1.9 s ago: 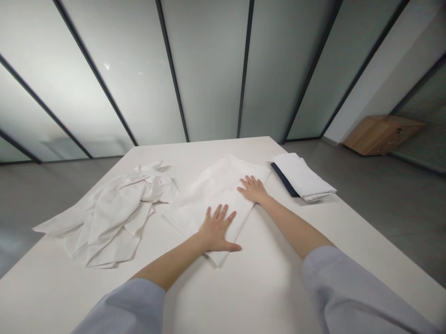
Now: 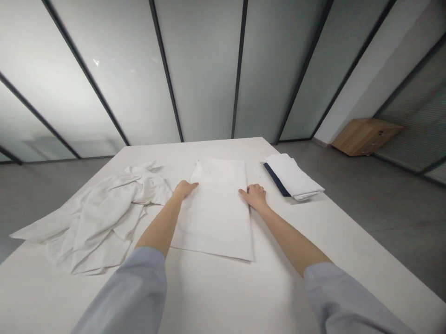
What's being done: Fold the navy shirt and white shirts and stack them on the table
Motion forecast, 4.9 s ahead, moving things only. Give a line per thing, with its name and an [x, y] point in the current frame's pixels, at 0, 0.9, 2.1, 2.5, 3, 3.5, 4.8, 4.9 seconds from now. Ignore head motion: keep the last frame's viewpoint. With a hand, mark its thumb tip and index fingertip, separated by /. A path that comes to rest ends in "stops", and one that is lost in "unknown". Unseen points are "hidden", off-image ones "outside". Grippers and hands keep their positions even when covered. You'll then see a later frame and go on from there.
white shirt: [216, 204] [217, 192] [216, 194] [214, 196] [219, 192] [219, 192] [212, 198] [212, 198]
left hand: [197, 185]/[191, 190] [193, 166]/[193, 157] [192, 195]/[187, 185] [187, 200]/[186, 204] [197, 201]/[194, 193] [193, 198]/[196, 197] [198, 200]/[199, 198] [199, 201]/[200, 202]
right hand: [240, 190]/[246, 191] [249, 171]/[245, 160] [242, 192]/[240, 186] [243, 194]/[240, 191] [246, 194]/[242, 189] [242, 197]/[233, 193] [227, 208]/[226, 199] [227, 208]/[226, 198]

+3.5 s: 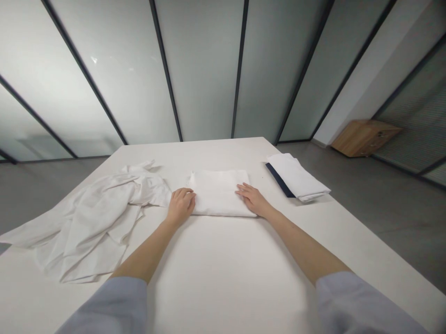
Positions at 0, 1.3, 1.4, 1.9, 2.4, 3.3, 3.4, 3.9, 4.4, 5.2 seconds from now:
white shirt: [220, 193] [213, 198] [213, 198] [221, 189] [221, 189] [217, 186] [218, 185] [216, 185] [217, 187] [219, 190]
left hand: [194, 199]/[197, 197] [198, 201]/[199, 199] [200, 202]/[200, 203] [209, 227]/[207, 198] [207, 218]/[209, 203] [208, 210]/[206, 197] [203, 207]/[204, 196] [194, 206]/[198, 194] [189, 202]/[191, 193] [192, 211]/[195, 190]
right hand: [244, 198]/[235, 194] [229, 210]/[227, 200] [229, 209]/[228, 199] [233, 202]/[234, 194] [233, 202]/[234, 194] [232, 213]/[222, 204] [237, 208]/[227, 200] [237, 201]/[233, 196] [242, 209]/[239, 189] [247, 198]/[241, 190]

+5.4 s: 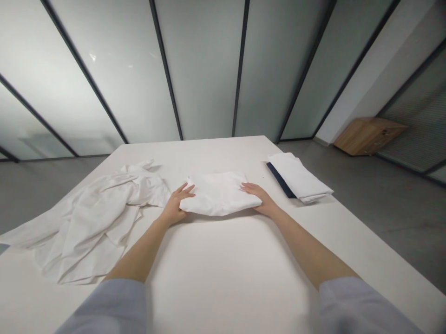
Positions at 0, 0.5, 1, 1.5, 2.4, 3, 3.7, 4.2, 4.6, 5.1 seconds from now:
left hand: [191, 209]/[197, 196] [190, 205]/[194, 199] [187, 190]/[187, 190] [186, 192]/[184, 198] [204, 194]/[208, 182] [206, 203]/[199, 188] [205, 203]/[192, 186] [204, 202]/[189, 185] [200, 198]/[184, 184] [188, 189]/[182, 183]
right hand: [245, 203]/[240, 190] [247, 202]/[241, 195] [247, 187]/[242, 191] [244, 187]/[247, 195] [232, 191]/[227, 180] [229, 198]/[231, 187] [237, 193]/[246, 188] [243, 189]/[243, 185] [236, 195]/[233, 189] [243, 187]/[241, 181]

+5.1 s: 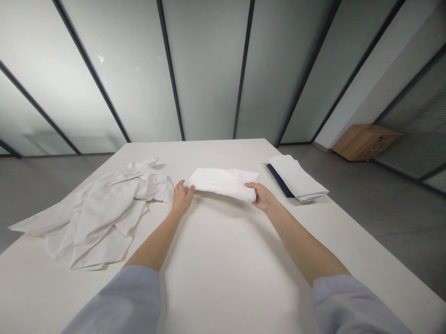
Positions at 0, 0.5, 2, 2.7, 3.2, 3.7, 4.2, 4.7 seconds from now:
white shirt: [222, 184] [319, 154] [302, 174] stops
left hand: [192, 187]/[185, 180] [193, 187]/[187, 182] [194, 191]/[189, 184] [196, 195]/[195, 190] stops
right hand: [244, 186]/[242, 179] [336, 161]/[345, 149] [311, 201]/[317, 201] [241, 196]/[238, 191] stops

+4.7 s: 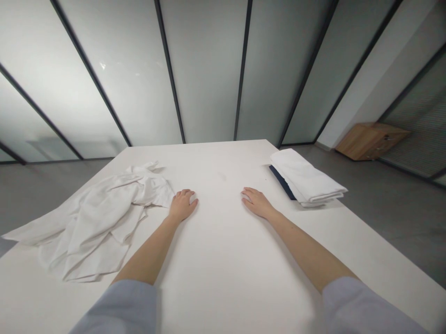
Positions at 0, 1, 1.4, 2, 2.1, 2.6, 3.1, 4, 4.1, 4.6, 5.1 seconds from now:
white shirt: [108, 212] [108, 212] [109, 211] [117, 204] [131, 197] [161, 202] [194, 194] [222, 189] [228, 190] [226, 188] [225, 191]
left hand: [196, 200]/[194, 193] [187, 197]/[186, 190] [170, 196]/[163, 188] [159, 174]/[159, 170] [183, 176]/[186, 175] [209, 200]/[203, 191] [226, 204]/[228, 206] [204, 196]/[207, 199] [208, 196]/[211, 202] [198, 187]/[197, 188] [211, 197]/[208, 198]

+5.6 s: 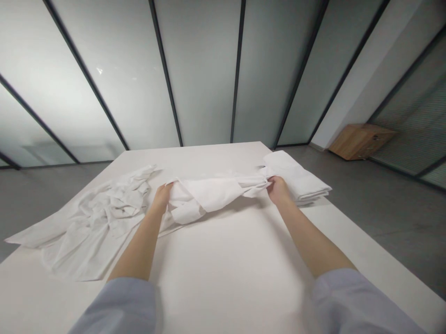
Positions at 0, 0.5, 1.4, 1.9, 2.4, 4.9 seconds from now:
white shirt: [213, 195] [212, 199] [213, 215] [208, 220] [221, 206] [215, 207]
left hand: [174, 184]/[177, 186] [180, 187]/[181, 181] [208, 191]/[198, 183] [206, 190]/[207, 188] [220, 187]/[216, 180] [208, 197]/[208, 194]
right hand: [268, 176]/[264, 175] [253, 178]/[251, 179] [237, 193]/[239, 188] [239, 182]/[233, 181] [232, 175]/[232, 177] [221, 200]/[219, 187]

